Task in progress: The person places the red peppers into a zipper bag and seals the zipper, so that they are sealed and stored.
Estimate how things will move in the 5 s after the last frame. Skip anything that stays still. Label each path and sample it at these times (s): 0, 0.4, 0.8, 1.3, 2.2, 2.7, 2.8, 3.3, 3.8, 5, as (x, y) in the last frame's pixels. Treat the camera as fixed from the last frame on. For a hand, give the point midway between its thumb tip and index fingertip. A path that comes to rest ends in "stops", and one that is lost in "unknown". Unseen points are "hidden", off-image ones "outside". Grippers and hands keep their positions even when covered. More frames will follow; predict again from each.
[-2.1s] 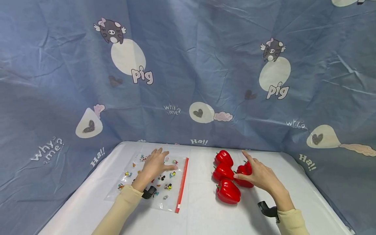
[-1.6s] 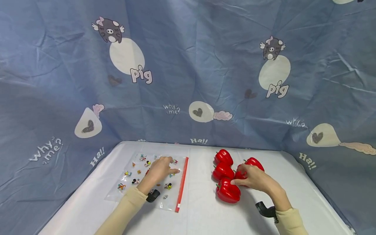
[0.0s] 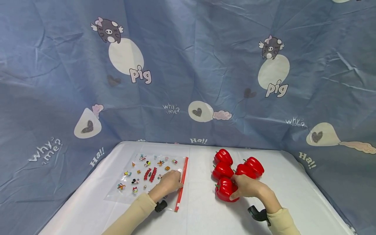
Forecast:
clear zipper bag with cartoon print and red zipper: (151, 178) (151, 178) (149, 177) (149, 176) (156, 176) (159, 177) stops
red bell pepper: (227, 190) (226, 190) (224, 189) (221, 186) (215, 177) (210, 178) (208, 179) (204, 182) (203, 185) (198, 187)
left hand: (177, 184) (176, 184) (174, 181) (173, 177) (181, 179) (184, 181) stops
right hand: (227, 192) (226, 192) (222, 190) (219, 186) (213, 178) (209, 179) (208, 179) (202, 183) (201, 185) (196, 187)

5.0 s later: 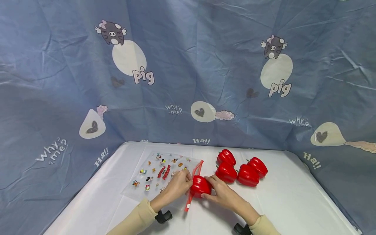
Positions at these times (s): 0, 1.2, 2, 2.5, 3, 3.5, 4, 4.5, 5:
red bell pepper: (201, 187) (198, 187) (194, 187) (193, 186) (191, 186) (188, 186) (181, 184) stops
right hand: (199, 187) (198, 186) (194, 186) (193, 186) (191, 186) (187, 187) stops

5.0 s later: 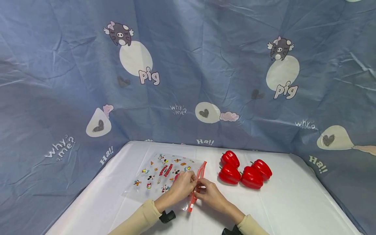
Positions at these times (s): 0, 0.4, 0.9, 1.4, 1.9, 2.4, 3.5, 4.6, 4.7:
right hand: (189, 188) (193, 187) (198, 189) (205, 193) (208, 194) (211, 192) (226, 177) (243, 170) (244, 169)

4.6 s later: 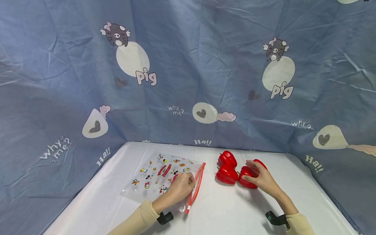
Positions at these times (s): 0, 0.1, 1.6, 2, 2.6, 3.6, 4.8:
red bell pepper: (249, 178) (249, 178) (249, 178) (250, 178) (249, 179) (248, 173) (238, 173)
right hand: (240, 169) (241, 169) (245, 172) (246, 174) (247, 179) (246, 173) (237, 173)

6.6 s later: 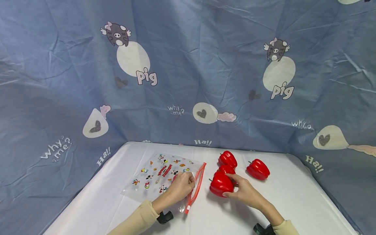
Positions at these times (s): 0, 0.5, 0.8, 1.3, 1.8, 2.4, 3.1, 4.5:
red bell pepper: (222, 185) (216, 187) (214, 188) (209, 189) (207, 190) (204, 190) (201, 190) (194, 189)
right hand: (220, 184) (214, 186) (212, 187) (208, 189) (205, 189) (203, 188) (201, 188) (194, 187)

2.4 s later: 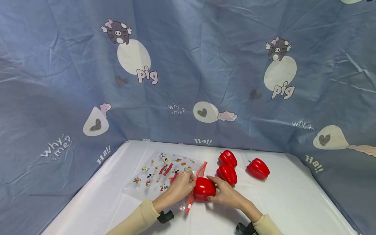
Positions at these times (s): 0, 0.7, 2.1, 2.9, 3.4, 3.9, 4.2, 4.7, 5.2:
red bell pepper: (204, 189) (202, 189) (194, 188) (191, 188) (189, 188) (186, 188) (186, 188) (186, 187) hidden
right hand: (203, 187) (201, 187) (194, 186) (190, 186) (188, 187) (187, 187) (187, 187) (187, 187) (192, 184)

